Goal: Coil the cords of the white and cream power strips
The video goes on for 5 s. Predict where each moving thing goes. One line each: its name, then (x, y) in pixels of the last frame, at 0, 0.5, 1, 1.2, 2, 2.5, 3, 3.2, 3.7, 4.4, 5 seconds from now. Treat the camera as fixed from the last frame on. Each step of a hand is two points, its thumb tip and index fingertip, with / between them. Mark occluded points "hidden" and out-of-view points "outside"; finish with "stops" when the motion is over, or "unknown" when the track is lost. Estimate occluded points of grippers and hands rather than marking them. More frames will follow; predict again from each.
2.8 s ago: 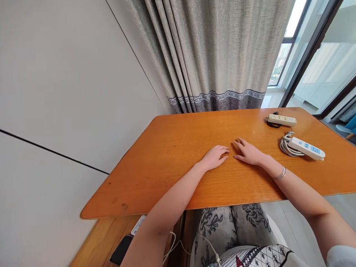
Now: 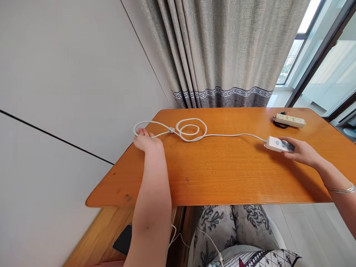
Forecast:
white power strip with white cord: (280, 145) (307, 148) (314, 139) (310, 134) stops
cream power strip with black cord: (290, 121) (290, 121) (290, 121) (290, 121) (285, 119) (275, 116) (236, 101) (256, 103) (296, 116) (317, 140) (307, 140)
left hand: (144, 123)/(142, 128) (147, 121)/(140, 117) (185, 128)/(181, 120) (187, 129)/(184, 122) (184, 137)/(189, 136) (194, 133)/(198, 130) (237, 140)/(237, 122) (230, 128)/(214, 110) (196, 103)/(184, 88) (153, 95)/(161, 100) (175, 130)/(173, 129)
right hand: (283, 152)/(277, 141) (308, 154)/(306, 144) (317, 139)/(309, 135) (302, 129)/(300, 124) (286, 123)/(290, 117) (275, 119)/(277, 112) (232, 117)/(235, 92) (246, 119)/(252, 91) (289, 125)/(298, 109) (315, 145)/(316, 135) (307, 148)/(306, 139)

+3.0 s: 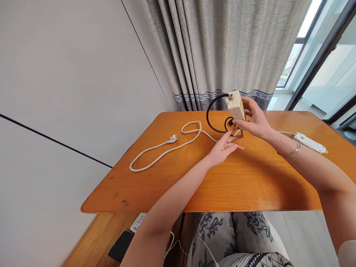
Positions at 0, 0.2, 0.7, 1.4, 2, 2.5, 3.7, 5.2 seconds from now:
white power strip with white cord: (310, 143) (310, 143) (310, 143) (310, 143) (310, 143) (310, 143) (320, 144) (235, 153)
cream power strip with black cord: (236, 107) (257, 109) (297, 121) (319, 146) (308, 145) (311, 144) (330, 153) (250, 157)
left hand: (237, 145)/(237, 126) (230, 132)/(214, 113) (196, 107)/(185, 91) (154, 98)/(162, 104) (175, 134)/(173, 132) (175, 139)/(176, 142) (214, 128)/(213, 129) (216, 129)/(208, 131)
right hand: (233, 121)/(235, 97) (247, 124)/(253, 96) (291, 129)/(299, 113) (317, 150)/(317, 139) (308, 152)/(307, 143) (315, 150)/(312, 146) (233, 111)/(230, 116) (259, 79)/(262, 91)

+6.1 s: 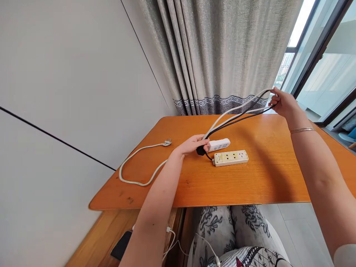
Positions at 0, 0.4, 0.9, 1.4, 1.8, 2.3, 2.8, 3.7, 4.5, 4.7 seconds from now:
white power strip with white cord: (219, 145) (210, 141) (211, 136) (229, 146) hidden hidden hidden hidden hidden hidden
cream power strip with black cord: (231, 158) (230, 150) (230, 146) (243, 149) (243, 153) (243, 154) (243, 152) (242, 154) stops
left hand: (211, 140)/(205, 145) (198, 111)/(199, 118) (204, 104)/(206, 112) (209, 117)/(230, 125) (230, 129)/(228, 135) (223, 123)/(225, 131) (222, 117)/(225, 130) (225, 130)/(222, 123) (226, 134)/(229, 133) (226, 135)/(230, 131)
right hand: (271, 88)/(274, 93) (251, 134)/(249, 135) (240, 144)/(243, 147) (228, 108)/(226, 116) (232, 99)/(234, 111) (227, 126)/(225, 115) (232, 119)/(225, 120) (228, 126)/(229, 125) (230, 132)/(229, 124) (228, 131)/(230, 124)

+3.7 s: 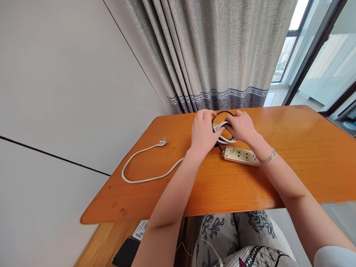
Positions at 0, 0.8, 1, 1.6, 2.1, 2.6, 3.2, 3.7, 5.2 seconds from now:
white power strip with white cord: hidden hidden hidden hidden (227, 148) (221, 150) (220, 153) (219, 157) (251, 126)
cream power strip with black cord: (242, 156) (242, 157) (242, 158) (244, 158) (236, 168) (235, 165) (236, 169) (237, 173) (255, 138)
left hand: (222, 130)/(218, 122) (224, 134)/(227, 132) (224, 135)/(227, 130) (233, 131)/(229, 131) (214, 112)/(213, 113) (237, 140)/(225, 105) (234, 151)/(228, 111) (219, 141)/(231, 117) (195, 127)/(196, 123)
right hand: (225, 125)/(226, 123) (228, 132)/(226, 123) (225, 131)/(227, 123) (224, 122)/(222, 121) (219, 120)/(219, 122) (235, 102)/(231, 111) (238, 103)/(233, 112) (236, 103)/(233, 117) (298, 75)/(287, 93)

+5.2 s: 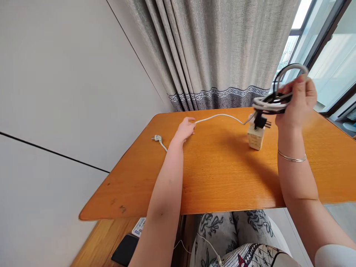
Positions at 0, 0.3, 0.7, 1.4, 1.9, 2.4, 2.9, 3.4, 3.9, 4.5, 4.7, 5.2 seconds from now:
white power strip with white cord: (253, 125) (234, 151) (242, 147) (238, 142) (195, 134) (148, 151) stops
cream power strip with black cord: (256, 137) (236, 164) (246, 162) (231, 143) (187, 139) (158, 149) (159, 154) (158, 148) stops
left hand: (196, 125)/(197, 121) (217, 115)/(214, 105) (226, 130)/(224, 107) (237, 139)/(233, 129) (195, 130)/(193, 129) (166, 139)/(155, 138) (176, 138)/(160, 122) (223, 139)/(220, 131) (225, 144)/(224, 139) stops
right hand: (302, 74)/(291, 92) (231, 111)/(222, 115) (240, 99)/(241, 110) (280, 83)/(270, 89) (224, 124)/(226, 121) (220, 134)/(220, 133) (220, 136)/(219, 135) (228, 126)/(225, 126) (220, 135)/(219, 136) stops

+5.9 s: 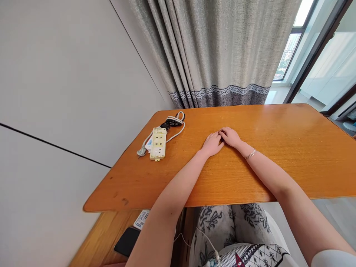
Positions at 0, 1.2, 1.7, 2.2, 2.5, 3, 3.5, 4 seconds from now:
white power strip with white cord: (149, 145) (149, 145) (149, 145) (149, 145) (149, 145) (149, 145) (149, 145) (186, 130)
cream power strip with black cord: (158, 143) (158, 143) (158, 143) (158, 143) (158, 143) (158, 143) (158, 143) (183, 137)
left hand: (224, 142)/(224, 136) (225, 142)/(224, 136) (225, 142)/(223, 136) (224, 143)/(223, 136) (225, 142)/(223, 136) (217, 133)/(212, 124) unknown

